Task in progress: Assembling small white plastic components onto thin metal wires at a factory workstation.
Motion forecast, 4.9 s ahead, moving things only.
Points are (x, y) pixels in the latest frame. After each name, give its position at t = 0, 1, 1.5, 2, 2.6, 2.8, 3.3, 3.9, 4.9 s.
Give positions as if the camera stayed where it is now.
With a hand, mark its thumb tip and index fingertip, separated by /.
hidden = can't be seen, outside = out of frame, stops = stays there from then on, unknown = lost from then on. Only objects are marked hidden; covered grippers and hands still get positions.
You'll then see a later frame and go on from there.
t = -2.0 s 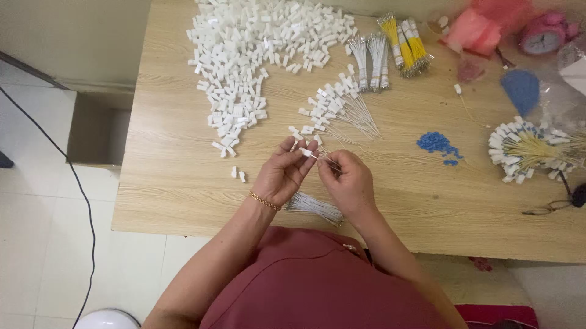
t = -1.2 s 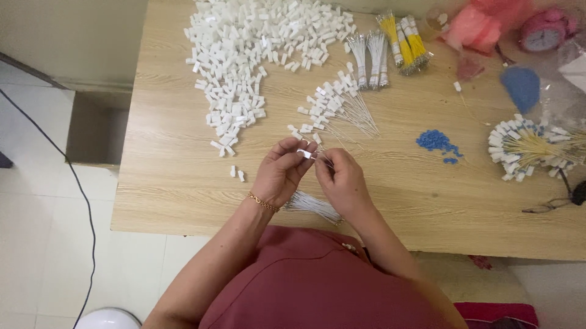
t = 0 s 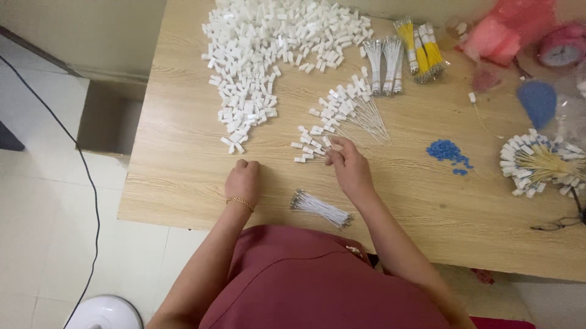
white plastic connector: hidden (317, 155) (313, 154) (315, 153) (316, 157) (318, 161) (300, 159) stops
few thin white wires: (331, 154) (340, 165) (341, 165) (340, 166) (338, 166) (336, 168) (321, 157) hidden hidden
left hand: (254, 175)/(255, 169) (319, 156)/(319, 155) (309, 146)/(312, 141) (308, 147)/(312, 145) (310, 147)/(309, 153) (314, 150)/(311, 157) (291, 154)/(282, 143) (268, 174)/(270, 163) (299, 206)/(298, 205)
right hand: (330, 153)/(330, 142) (327, 162)/(328, 153) (332, 163)/(332, 162) (331, 163)/(332, 164) (328, 163)/(328, 163) (326, 164)/(326, 166) (326, 154)/(326, 155) (311, 211)/(318, 203) (320, 190)/(325, 186)

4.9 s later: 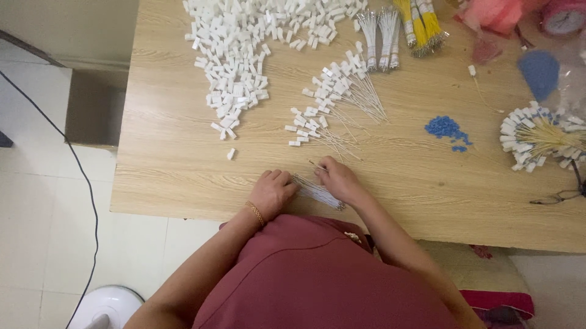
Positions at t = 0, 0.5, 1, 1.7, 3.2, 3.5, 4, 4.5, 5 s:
white plastic connector: (231, 154) (231, 154) (238, 150) (306, 145) (306, 142) (292, 141) (292, 141) hidden hidden
few thin white wires: (320, 167) (329, 156) (334, 143) (334, 149) (322, 145) (324, 129) (334, 140) (336, 147) (336, 151)
left hand: (295, 191)/(294, 189) (272, 164)/(273, 162) (243, 153)/(242, 146) (300, 144)/(306, 134) (304, 144)/(308, 132) (246, 129)/(240, 124) (246, 135)/(244, 130) (306, 146)/(307, 134) (307, 148)/(307, 137)
right hand: (316, 173)/(320, 169) (320, 163)/(323, 165) (323, 144)/(320, 144) (321, 152)/(323, 152) (314, 145)/(317, 147) (319, 131)/(323, 136) (323, 140)/(325, 144) (318, 147)/(318, 144) (320, 153)/(321, 148)

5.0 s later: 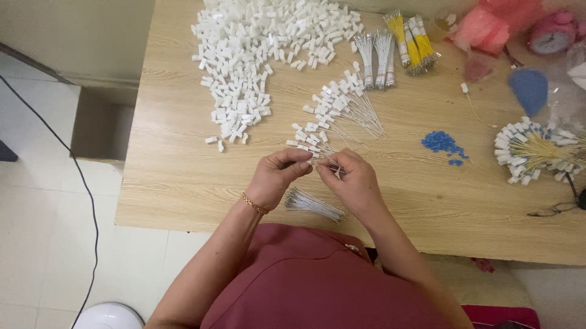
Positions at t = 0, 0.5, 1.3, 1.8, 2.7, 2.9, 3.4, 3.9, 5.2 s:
white plastic connector: (310, 161) (304, 159) (296, 157) (296, 157) hidden hidden hidden hidden hidden
white plastic connector: hidden hidden hidden hidden (314, 157) (314, 158) (308, 156) (311, 158) (294, 159)
few thin white wires: (335, 166) (334, 165) (323, 152) (328, 155) (335, 161) (335, 162) (335, 165) (331, 166) (327, 147)
left hand: (307, 164)/(307, 154) (307, 162)/(304, 151) (277, 150)/(272, 136) (247, 144)/(246, 143) (310, 158)/(315, 158) (312, 159)/(316, 157) (300, 150)/(306, 147) (302, 152)/(307, 150) (244, 143)/(238, 141)
right hand: (320, 168)/(321, 164) (320, 164)/(318, 161) (316, 155)/(315, 157) (328, 156)/(325, 154) (324, 161)/(323, 157) (323, 163)/(322, 157) (321, 166)/(323, 161) (319, 167)/(317, 161) (330, 151)/(323, 144)

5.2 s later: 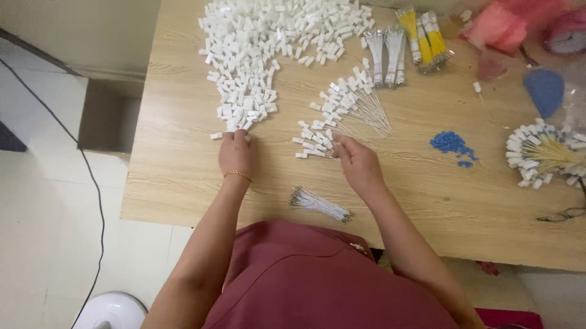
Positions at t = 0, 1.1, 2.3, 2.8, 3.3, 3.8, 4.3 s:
white plastic connector: hidden (313, 158) (313, 157) (313, 160) (300, 155) stops
white plastic connector: (227, 141) (227, 141) (227, 141) (227, 141) (240, 146) (250, 150) (259, 149)
white plastic connector: (216, 136) (216, 136) (216, 136) (216, 136) (215, 135) (236, 145) (257, 154)
few thin white wires: (335, 144) (339, 163) (333, 162) (330, 165) hidden hidden hidden
left hand: (250, 138)/(245, 136) (312, 163)/(312, 153) (312, 158)/(311, 146) (315, 162)/(314, 149) (223, 139)/(209, 126) (250, 156)/(247, 145) (301, 198)/(303, 189)
right hand: (338, 148)/(332, 141) (331, 167)/(329, 167) (326, 162)/(328, 162) (322, 164)/(325, 163) (324, 162)/(326, 158) (313, 194)/(319, 191) (312, 199)/(316, 195)

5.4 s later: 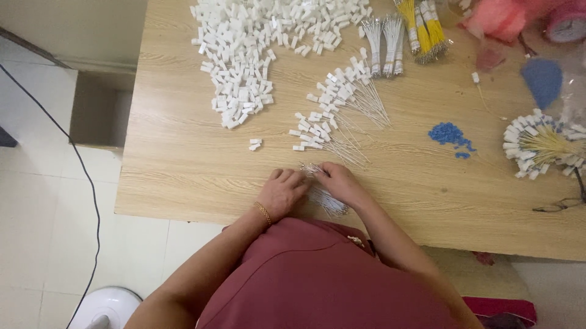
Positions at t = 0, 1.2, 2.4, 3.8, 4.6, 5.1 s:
white plastic connector: (256, 142) (258, 142) (314, 155) (308, 150) (312, 152) (301, 148)
small bunch of white wires: (316, 170) (333, 149) (337, 155) (334, 156) (326, 157) (319, 148)
left hand: (304, 193)/(307, 187) (259, 147)/(258, 141) (313, 149)/(316, 153) (301, 145)/(304, 140) (309, 147)/(306, 146) (304, 149)/(298, 142)
right hand: (317, 176)/(318, 177) (326, 150)/(327, 156) (325, 158)/(326, 156) (325, 159)/(328, 163) (320, 161)/(323, 160) (312, 153)/(319, 158)

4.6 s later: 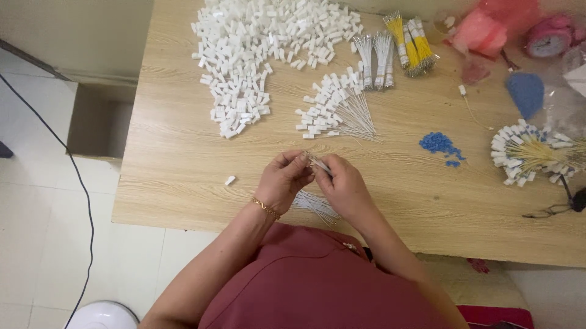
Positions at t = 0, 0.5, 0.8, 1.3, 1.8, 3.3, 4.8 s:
white plastic connector: (309, 161) (298, 157) (306, 153) (320, 146) stops
white plastic connector: (230, 180) (230, 180) (231, 178) (259, 167) (302, 151) (303, 151) hidden
small bunch of white wires: (322, 165) (315, 157) (332, 140) (331, 139) (332, 152) (327, 156) (348, 145)
left hand: (305, 156)/(303, 155) (301, 159)/(295, 152) (233, 181)/(227, 166) (279, 153)/(280, 147) (299, 147)/(299, 140) (303, 152)/(299, 143) (297, 134)/(290, 129)
right hand: (316, 169)/(319, 169) (308, 162)/(315, 167) (328, 144)/(331, 145) (322, 144)/(322, 142) (320, 155)/(319, 158) (321, 159)/(325, 162) (349, 150)/(351, 152)

